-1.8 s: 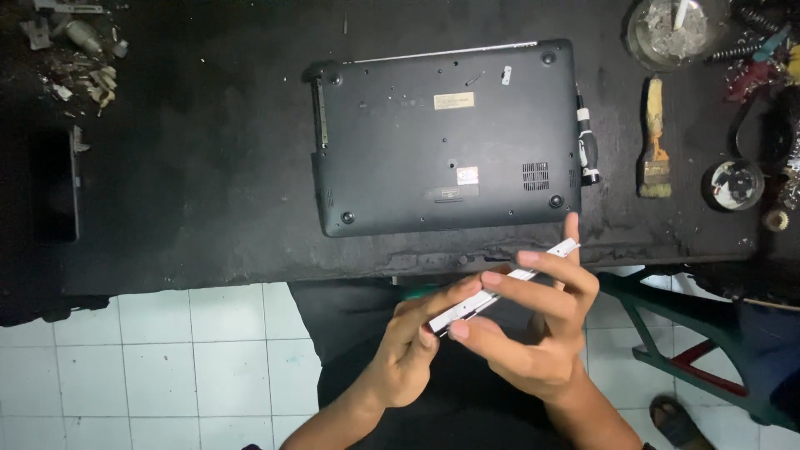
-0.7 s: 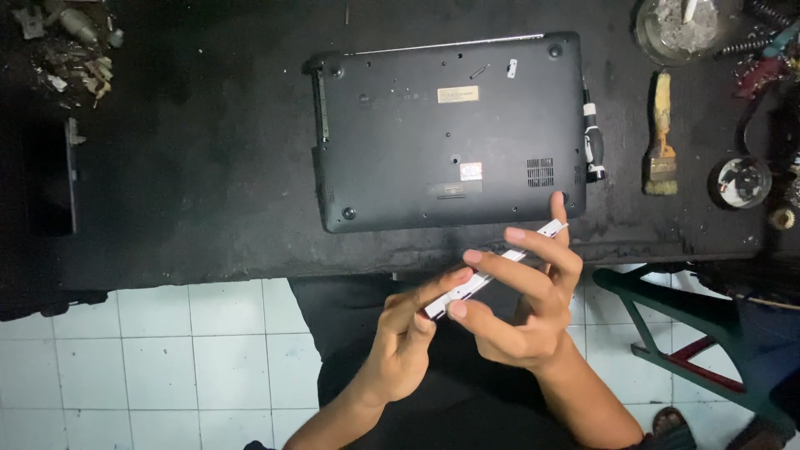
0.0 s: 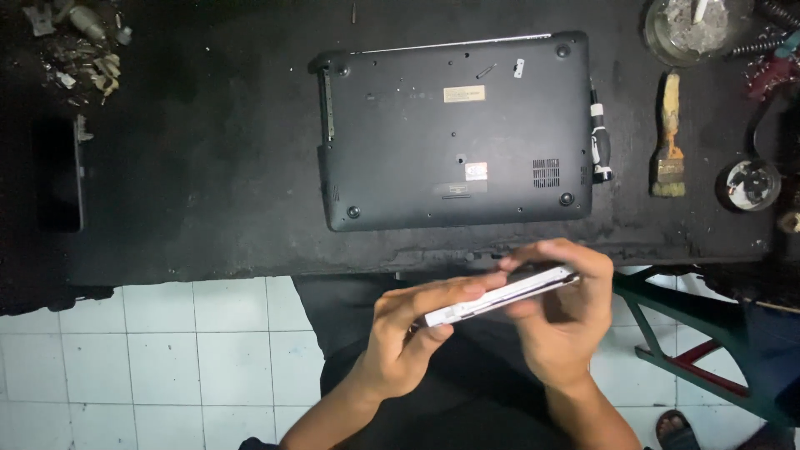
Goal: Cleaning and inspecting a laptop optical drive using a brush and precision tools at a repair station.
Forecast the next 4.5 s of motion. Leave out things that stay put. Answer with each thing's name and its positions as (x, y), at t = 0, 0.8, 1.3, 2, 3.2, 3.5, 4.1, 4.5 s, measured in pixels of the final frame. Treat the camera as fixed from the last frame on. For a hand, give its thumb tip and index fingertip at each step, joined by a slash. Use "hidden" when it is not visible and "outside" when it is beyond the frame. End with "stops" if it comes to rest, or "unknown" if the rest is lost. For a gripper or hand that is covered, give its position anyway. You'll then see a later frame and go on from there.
silver optical drive: (500, 296) (488, 327) (479, 312) (445, 285) (434, 241) (451, 233) (467, 228) (470, 215)
left hand: (446, 326)/(480, 288) (466, 356)/(477, 316) (444, 321)/(441, 295) (425, 278)/(409, 270) (417, 240)/(402, 219) (441, 261)/(412, 219) (423, 244)/(422, 227) (437, 243)/(432, 230)
right hand: (510, 307)/(545, 252) (523, 333)/(560, 321) (518, 323)/(503, 301) (515, 273)/(505, 275) (500, 240)/(477, 255) (546, 230)/(493, 228) (542, 228)/(522, 235) (523, 234)/(513, 226)

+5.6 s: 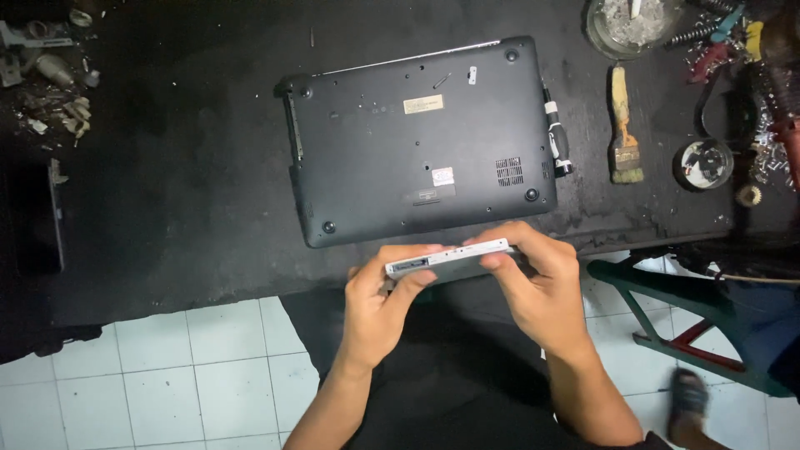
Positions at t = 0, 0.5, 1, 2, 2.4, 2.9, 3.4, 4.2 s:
silver optical drive: (448, 262) (478, 251) (435, 241) (435, 289) (434, 315) (443, 296) (436, 279) (419, 289)
left hand: (442, 270)/(441, 251) (440, 274)/(444, 262) (405, 264)/(408, 249) (364, 261)/(407, 231) (363, 288)/(418, 277) (379, 270)/(425, 235) (405, 265)/(398, 222) (388, 271)/(377, 222)
right hand: (476, 249)/(468, 243) (540, 233)/(509, 231) (772, 326)/(777, 337) (495, 266)/(491, 265) (488, 288)/(473, 290) (489, 279)/(496, 291) (482, 266)/(465, 268) (451, 280)/(450, 274)

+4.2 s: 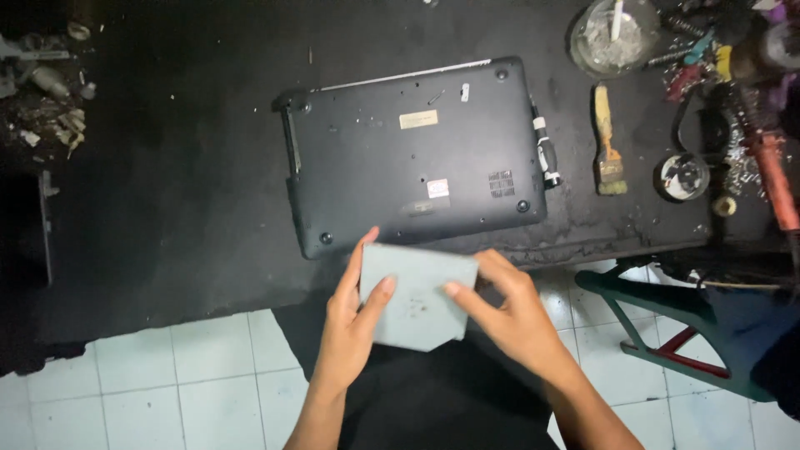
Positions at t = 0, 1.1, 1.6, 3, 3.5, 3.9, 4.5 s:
silver optical drive: (416, 296) (378, 207) stops
black and white screwdriver: (545, 145) (565, 131) (543, 185) (420, 300) (479, 263) (600, 106) (586, 81)
silver screwdriver bit: hidden (560, 76) (570, 127) hidden hidden hidden hidden
left hand: (388, 278)/(375, 231) (362, 201)/(330, 162) (378, 211)/(333, 158) (356, 307)/(368, 304) (412, 305)/(415, 286) (345, 99)/(352, 94) (360, 101)/(362, 97)
right hand: (448, 286)/(447, 280) (575, 156)/(580, 141) (526, 234)/(524, 209) (425, 329)/(391, 326) (449, 302)/(451, 305) (558, 124)/(568, 119) (549, 103)/(558, 92)

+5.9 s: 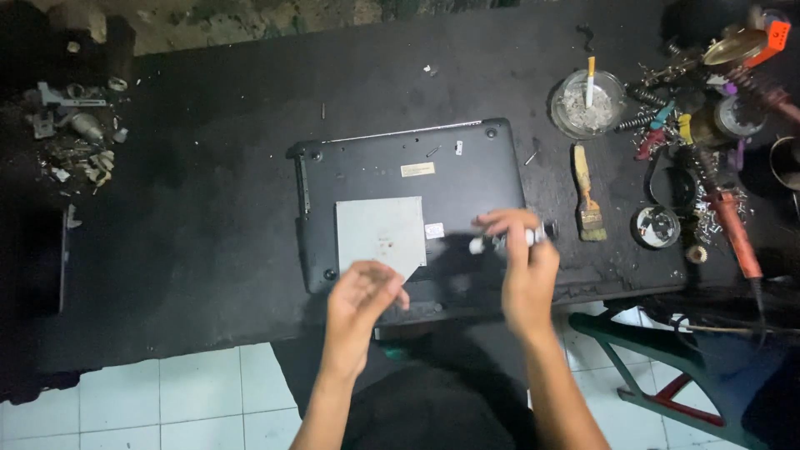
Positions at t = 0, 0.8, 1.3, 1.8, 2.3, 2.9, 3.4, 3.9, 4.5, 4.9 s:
black and white screwdriver: (512, 238) (467, 245) (472, 349) (549, 330) (520, 328) (502, 337) (485, 358) (511, 370) (480, 252) (475, 230)
dark screwdriver bit: hidden hidden (433, 335) (432, 327) (443, 332) (459, 380) (457, 387) (467, 358) (484, 309) (464, 282)
left hand: (396, 285)/(393, 274) (404, 330)/(413, 336) (432, 331)/(434, 334) (426, 324)/(424, 326) (439, 332)/(437, 328) (346, 188)/(352, 184) (368, 147)/(374, 128) (368, 199)/(363, 176) (370, 271)/(350, 210) (375, 249)/(347, 189)
right hand: (515, 223)/(491, 236) (444, 247)/(440, 246) (439, 338)/(436, 335) (556, 353)/(537, 310) (507, 339)/(507, 316) (507, 335)/(488, 334) (488, 345)/(476, 354) (510, 344)/(499, 370) (475, 226)/(457, 250) (470, 206)/(481, 175)

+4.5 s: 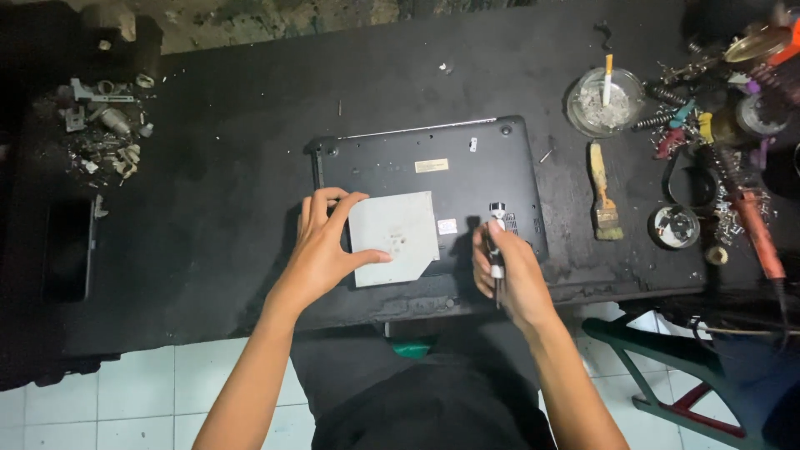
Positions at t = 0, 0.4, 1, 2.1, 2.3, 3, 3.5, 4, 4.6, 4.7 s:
silver optical drive: (394, 238) (399, 224) (400, 220) (400, 220) (400, 220) (400, 220) (400, 220) (397, 222) (410, 218) (409, 217)
black and white screwdriver: (496, 246) (492, 223) (490, 185) (528, 290) (525, 293) (520, 301) (521, 264) (470, 193) (518, 168) (519, 161)
dark screwdriver bit: (499, 304) (478, 275) (459, 227) (444, 276) (441, 278) (439, 281) (426, 238) (416, 203) (450, 187) (447, 183)
left hand: (386, 263)/(368, 202) (392, 242)/(365, 182) (376, 165)/(377, 156) (426, 270)/(438, 281) (426, 272)/(437, 281) (429, 274)/(439, 282) (403, 273)/(412, 243) (381, 227)/(351, 206) (386, 192)/(371, 196) (382, 190)/(369, 194)
right hand: (491, 220)/(473, 244) (488, 199)/(498, 170) (478, 181)/(510, 142) (525, 306)/(497, 274) (481, 287)/(511, 280) (464, 296)/(476, 276) (486, 262)/(587, 264) (443, 194)/(516, 173) (488, 172)/(576, 150) (486, 165)/(576, 145)

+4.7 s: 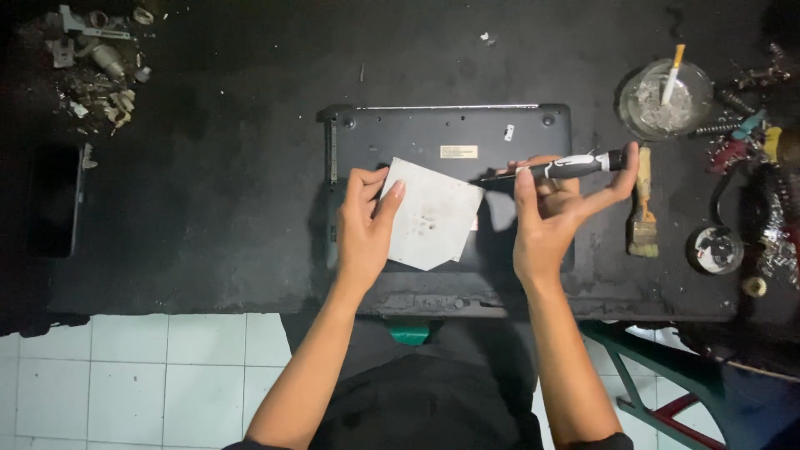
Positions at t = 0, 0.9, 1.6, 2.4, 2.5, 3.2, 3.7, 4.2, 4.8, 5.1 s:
black and white screwdriver: (565, 167) (539, 181) (508, 175) (512, 175) (515, 173) (514, 178) (515, 176) (522, 169) (511, 175) (515, 179)
right hand: (524, 166)/(639, 159) (513, 184)/(594, 167) (499, 183)/(541, 150) (476, 188)/(541, 153) (492, 178)/(546, 142) (477, 182)/(538, 154) (489, 178)/(539, 151) (493, 175)/(553, 139) (487, 178)/(535, 149) (486, 179)/(537, 155)

